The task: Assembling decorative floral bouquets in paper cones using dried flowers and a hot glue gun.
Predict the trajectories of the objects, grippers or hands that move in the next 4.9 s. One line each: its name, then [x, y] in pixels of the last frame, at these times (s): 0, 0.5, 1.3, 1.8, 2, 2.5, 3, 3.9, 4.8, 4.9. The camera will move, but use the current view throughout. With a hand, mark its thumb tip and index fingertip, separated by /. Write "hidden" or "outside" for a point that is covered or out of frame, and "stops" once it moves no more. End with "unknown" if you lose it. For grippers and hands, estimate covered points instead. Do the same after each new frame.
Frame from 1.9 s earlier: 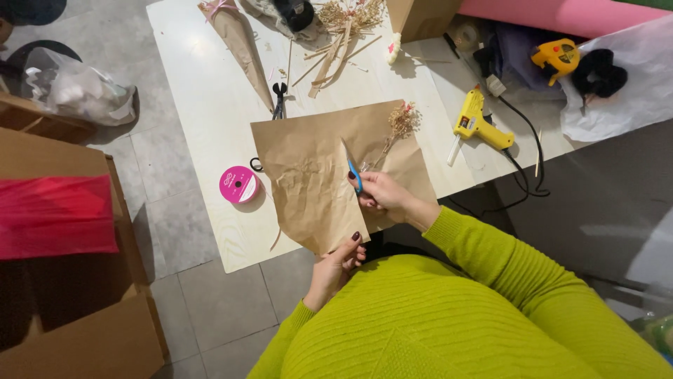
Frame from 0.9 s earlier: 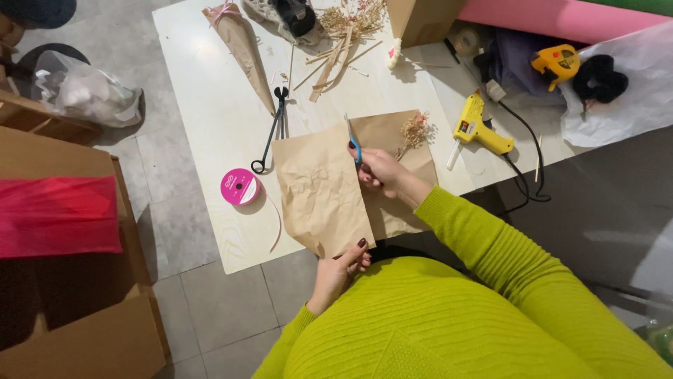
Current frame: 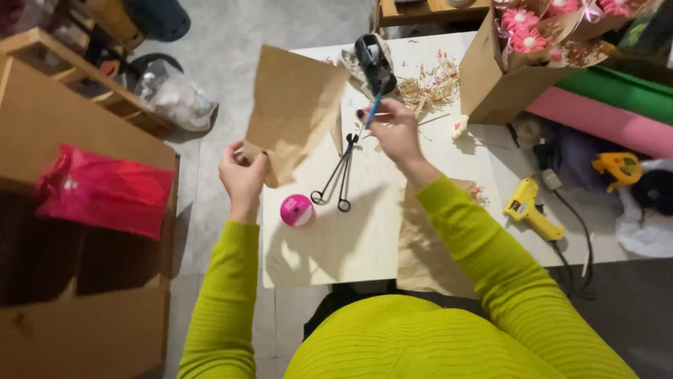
blue-handled scissors: [371, 114] [510, 155] [502, 167] stops
crumpled kraft paper piece: [292, 111] [299, 129] [294, 126] [296, 115] stops
kraft paper wrapping sheet: [431, 242] [431, 242] [450, 243] [426, 220] [423, 218] [424, 212] stops
dried flower sprig: [475, 194] [475, 194] [475, 194] [475, 194] [475, 194] [475, 194] [475, 194] [475, 194] [414, 174] [414, 174]
left hand: [262, 153]/[248, 141] [291, 158]/[273, 151] [295, 155]/[270, 131] [360, 207]/[359, 193] [393, 251]/[405, 234] [403, 243]/[407, 225] [403, 234]/[401, 229] [398, 231]/[401, 225] [402, 247]/[395, 203] [401, 245]/[396, 203]
right hand: [362, 117]/[366, 110] [522, 173]/[527, 166] [485, 247]/[492, 248] [457, 209]/[460, 202] [446, 206]/[453, 199] [422, 253]/[424, 231] [421, 256]/[424, 230] [421, 255]/[422, 229] [403, 235]/[410, 233] [403, 234]/[409, 232]

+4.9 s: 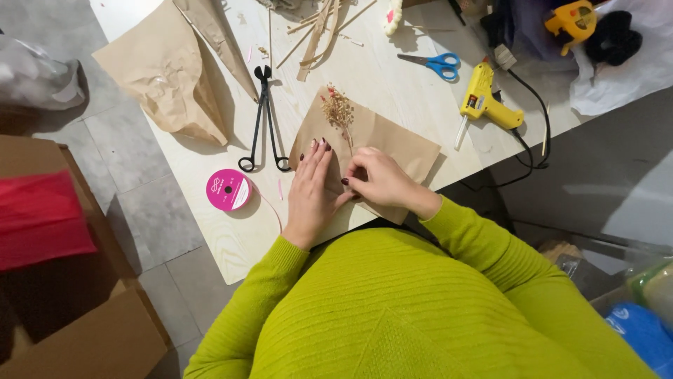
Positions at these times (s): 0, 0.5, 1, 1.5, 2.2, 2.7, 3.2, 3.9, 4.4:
kraft paper wrapping sheet: [365, 149] [357, 160] [365, 158] [366, 160] [353, 169] stops
dried flower sprig: [338, 111] [336, 116] [336, 116] [336, 116] [336, 116] [336, 116] [336, 116] [328, 126] [328, 122]
white daisy with pink center: [392, 17] [392, 17] [392, 17] [393, 24] [392, 150] [385, 144] [346, 116] [337, 117] [332, 118]
left hand: [350, 193]/[329, 151] [353, 198]/[328, 154] [354, 195]/[329, 152] [353, 199]/[330, 155] [374, 205]/[344, 131] [371, 199]/[343, 120] [326, 152]/[316, 117] [331, 147]/[326, 110] [333, 147]/[329, 105]
right hand: [348, 180]/[354, 176] [371, 133]/[371, 136] [382, 86]/[415, 80] [414, 37]/[414, 33] [383, 160]/[387, 147] [380, 174]/[383, 154] [358, 147]/[363, 144] [351, 147]/[354, 141] [348, 147]/[352, 140]

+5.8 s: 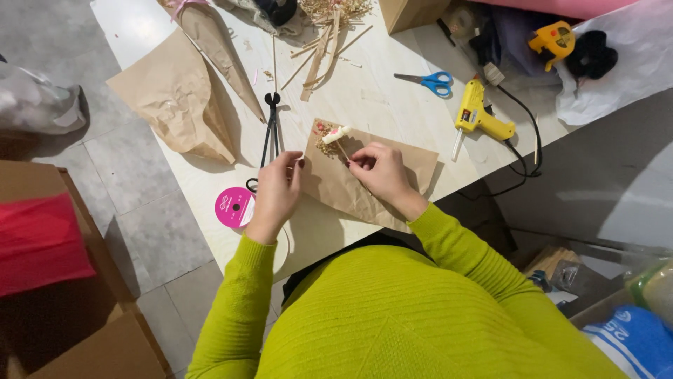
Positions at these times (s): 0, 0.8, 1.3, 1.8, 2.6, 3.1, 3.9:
kraft paper wrapping sheet: [365, 174] [354, 162] [343, 166] [333, 169] [329, 198] [323, 171] [315, 180]
dried flower sprig: [327, 141] [314, 137] [293, 138] [289, 139] [275, 145] [246, 136] [274, 162]
white daisy with pink center: [335, 134] [337, 135] [309, 150] [306, 144] [291, 155] [264, 133] [298, 161]
left hand: [299, 162]/[300, 154] [307, 149]/[323, 140] [281, 145]/[306, 130] [280, 151]/[302, 124] [310, 168]/[301, 132] [278, 140]/[266, 119] [324, 173]/[298, 141]
right hand: [352, 162]/[354, 158] [344, 165]/[345, 156] [339, 171]/[342, 163] [339, 176]/[344, 171] [380, 165]/[384, 161] [383, 201]/[390, 206] [330, 195]/[331, 172]

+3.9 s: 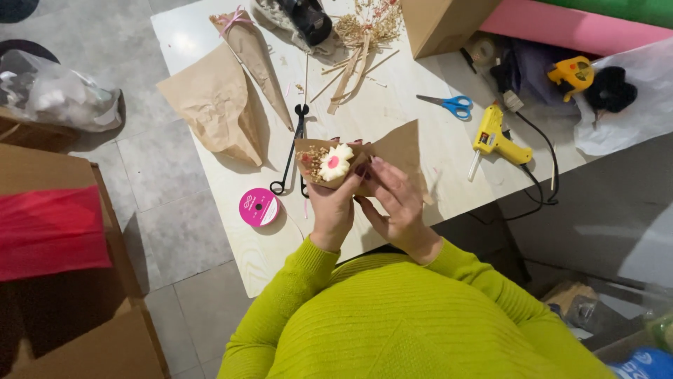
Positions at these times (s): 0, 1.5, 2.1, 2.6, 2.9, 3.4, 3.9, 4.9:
kraft paper wrapping sheet: [370, 168] [366, 200] [369, 201] [370, 194] [372, 185] [361, 166] [360, 162] [365, 161]
dried flower sprig: [312, 161] [322, 169] [325, 167] [325, 158] [308, 149] [287, 139] [280, 141] [278, 140]
white daisy with pink center: [334, 162] [343, 177] [343, 179] [342, 169] [320, 159] [303, 139] [292, 139] [291, 136]
left hand: [358, 175]/[334, 144] [364, 190]/[346, 148] [365, 195]/[348, 145] [363, 176]/[349, 153] [340, 163]/[330, 140] [321, 136]/[301, 127] [306, 131]/[297, 127] [307, 131]/[301, 121]
right hand: [362, 197]/[366, 174] [372, 172]/[376, 164] [374, 182]/[377, 168] [370, 169]/[377, 153] [414, 177]/[414, 164] [391, 194]/[409, 176] [414, 183]/[423, 184] [399, 210]/[406, 191]

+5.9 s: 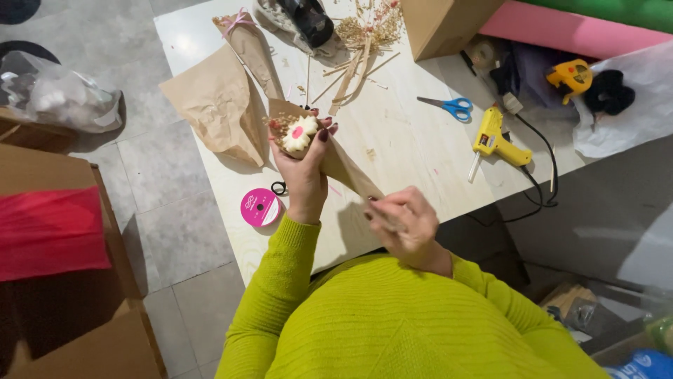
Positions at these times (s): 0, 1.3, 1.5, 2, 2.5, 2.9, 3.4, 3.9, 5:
kraft paper wrapping sheet: [336, 160] [357, 178] [355, 177] [361, 177] [365, 182] [376, 184] [351, 165] [338, 162] [361, 178]
dried flower sprig: [281, 126] [319, 147] [325, 146] [328, 146] [330, 150] [320, 148] [298, 144] [279, 143] [319, 137]
white daisy with pink center: [299, 133] [335, 152] [343, 152] [350, 152] [349, 156] [337, 154] [317, 141] [293, 137] [337, 143]
left hand: [321, 133]/[292, 113] [340, 153]/[332, 135] [343, 157]/[339, 131] [342, 151]/[344, 133] [360, 164]/[345, 129] [349, 160]/[334, 129] [328, 139]/[307, 127] [303, 130]/[293, 124] [355, 149]/[335, 130]
right hand: [368, 218]/[374, 204] [354, 171]/[364, 167] [361, 165]/[372, 163] [369, 161]/[375, 163] [370, 161]/[373, 157] [414, 170]/[427, 138] [396, 196]/[406, 192] [396, 204]/[400, 204] [364, 207]/[364, 188]

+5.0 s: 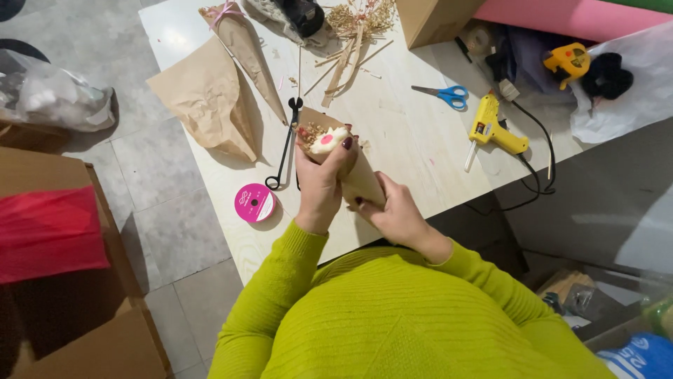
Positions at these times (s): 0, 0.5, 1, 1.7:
left hand: [346, 144]/[326, 125] [343, 147]/[341, 129] [356, 152]/[340, 128] [356, 150]/[348, 142]
right hand: [359, 203]/[359, 184] [368, 190]/[357, 192] [375, 177]/[368, 180] [377, 176]/[375, 173]

